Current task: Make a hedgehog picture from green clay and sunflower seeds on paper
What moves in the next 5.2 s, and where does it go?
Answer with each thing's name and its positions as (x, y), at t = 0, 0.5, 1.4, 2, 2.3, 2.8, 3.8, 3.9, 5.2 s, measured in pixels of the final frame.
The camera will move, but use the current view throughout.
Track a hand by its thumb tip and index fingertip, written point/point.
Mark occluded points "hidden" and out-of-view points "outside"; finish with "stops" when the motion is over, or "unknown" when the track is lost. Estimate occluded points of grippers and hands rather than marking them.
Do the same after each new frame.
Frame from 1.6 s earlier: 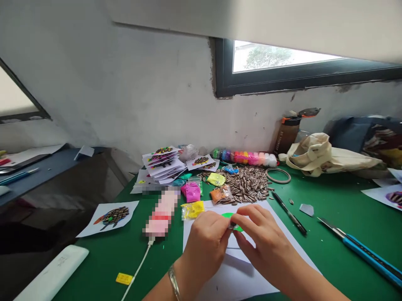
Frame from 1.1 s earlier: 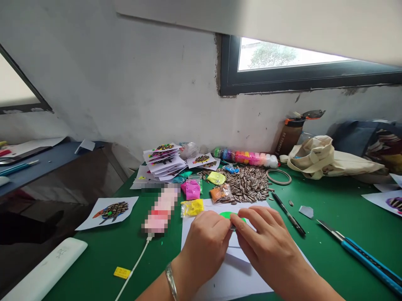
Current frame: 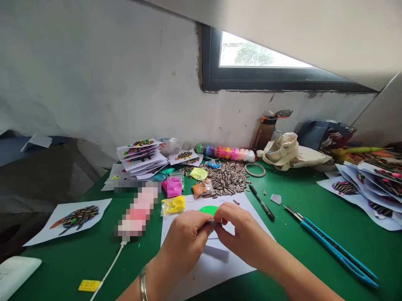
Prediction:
small plastic bag of dark gray clay: (212, 223) (206, 224) (178, 199) stops
small piece of dark gray clay: hidden (219, 218) (222, 201) (212, 213) (211, 212) (212, 213) (211, 214) stops
left hand: (211, 225)/(221, 225) (209, 220)/(214, 226) (177, 188)/(171, 177) (218, 216)/(220, 208) (217, 214)/(218, 217) (215, 210)/(213, 219) (213, 211)/(209, 219) (213, 211)/(209, 219) (215, 215)/(211, 219)
right hand: (220, 225)/(218, 228) (217, 221)/(220, 222) (227, 201)/(225, 197) (213, 214)/(211, 212) (214, 214)/(211, 213) (214, 215)/(209, 213) (216, 213)/(211, 212) (215, 214)/(210, 215) (215, 217)/(208, 219)

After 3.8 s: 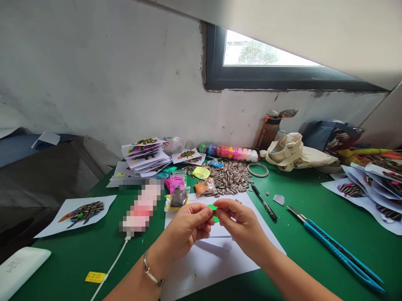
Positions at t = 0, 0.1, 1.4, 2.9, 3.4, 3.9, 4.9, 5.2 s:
small plastic bag of dark gray clay: (180, 196) (180, 196) (180, 196) (175, 197) (174, 200) (179, 207) stops
left hand: (215, 209)/(212, 217) (215, 209)/(211, 217) (217, 213)/(213, 217) (189, 214)/(192, 219) (190, 214)/(194, 218) (179, 201)/(181, 209) (177, 200)/(178, 206) (177, 200)/(178, 206)
right hand: (218, 212)/(213, 211) (218, 212)/(213, 213) (218, 215)/(210, 217) (182, 186)/(181, 188) (181, 195)/(182, 197) (185, 201)/(182, 203) (183, 200)/(181, 196) (187, 195)/(187, 196)

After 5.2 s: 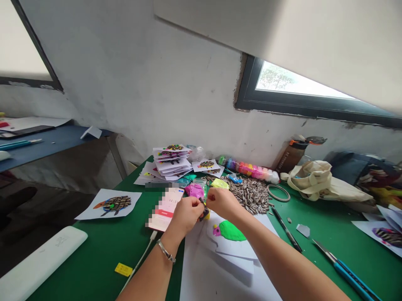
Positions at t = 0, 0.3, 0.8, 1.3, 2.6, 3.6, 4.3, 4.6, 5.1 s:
small plastic bag of dark gray clay: (203, 212) (204, 213) (205, 215) (206, 211) (201, 199) (205, 199) stops
small piece of dark gray clay: hidden hidden hidden hidden (217, 203) (233, 218) (235, 220) (238, 221) (239, 223)
left hand: (202, 207)/(203, 214) (203, 207)/(203, 214) (205, 207)/(206, 214) (206, 206)/(204, 214) (220, 198)/(221, 215) (237, 211)/(237, 228) (237, 214)/(237, 230) (240, 218)/(241, 232) (241, 222)/(239, 232)
right hand: (210, 204)/(210, 206) (208, 205)/(210, 207) (205, 202)/(207, 209) (207, 202)/(212, 206) (220, 208)/(215, 211) (236, 222)/(230, 221) (235, 223)/(229, 220) (241, 221)/(237, 226) (243, 226)/(236, 223)

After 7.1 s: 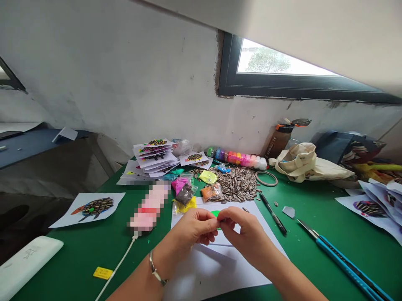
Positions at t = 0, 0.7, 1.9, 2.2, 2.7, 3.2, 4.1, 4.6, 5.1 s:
small piece of dark gray clay: (219, 222) (228, 210) (221, 214) (227, 216) (224, 219) (220, 215) (225, 215) (231, 227) (229, 231)
left hand: (223, 221)/(217, 229) (214, 212)/(215, 211) (216, 211)/(214, 216) (220, 214)/(215, 217) (221, 218)/(217, 218) (220, 216)/(217, 217) (216, 207)/(210, 219) (217, 210)/(212, 216) (217, 210)/(213, 217)
right hand: (224, 225)/(218, 229) (230, 213)/(223, 209) (224, 214)/(220, 215) (224, 213)/(225, 218) (222, 217)/(223, 222) (223, 217)/(221, 221) (224, 212)/(222, 219) (236, 227)/(231, 233) (234, 230)/(233, 238)

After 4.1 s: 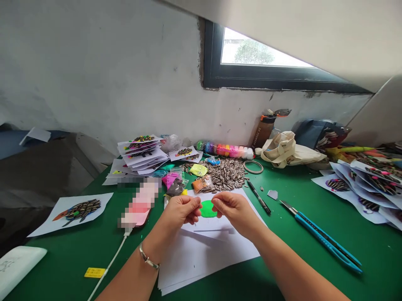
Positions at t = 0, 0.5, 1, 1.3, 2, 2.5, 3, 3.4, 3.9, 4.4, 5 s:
small piece of dark gray clay: (214, 203) (221, 214) (220, 218) (220, 218) (220, 220) stops
right hand: (212, 200)/(211, 207) (225, 214)/(221, 220) (224, 216)/(223, 224) (226, 216)/(219, 220) (222, 219)/(219, 220) (225, 220)/(218, 221) (227, 225)/(219, 225) (227, 228)/(220, 233) (228, 226)/(218, 227) (230, 223)/(217, 220) (228, 223)/(218, 224)

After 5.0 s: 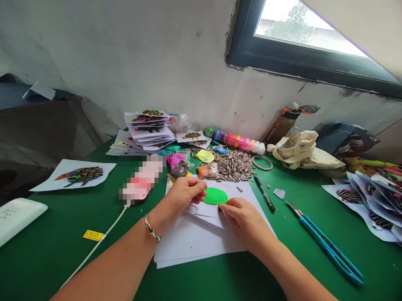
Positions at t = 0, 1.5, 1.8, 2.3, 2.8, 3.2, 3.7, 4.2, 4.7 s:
left hand: (212, 184)/(207, 190) (218, 190)/(214, 198) (220, 192)/(217, 199) (219, 191)/(216, 201) (218, 189)/(217, 200) (220, 191)/(217, 201) (222, 191)/(217, 204) stops
right hand: (229, 212)/(219, 212) (218, 195)/(215, 191) (220, 193)/(215, 196) (217, 192)/(215, 195) (219, 191)/(214, 191) (219, 190)/(215, 192) (219, 190)/(215, 195) (218, 193)/(214, 196) (217, 195)/(213, 196)

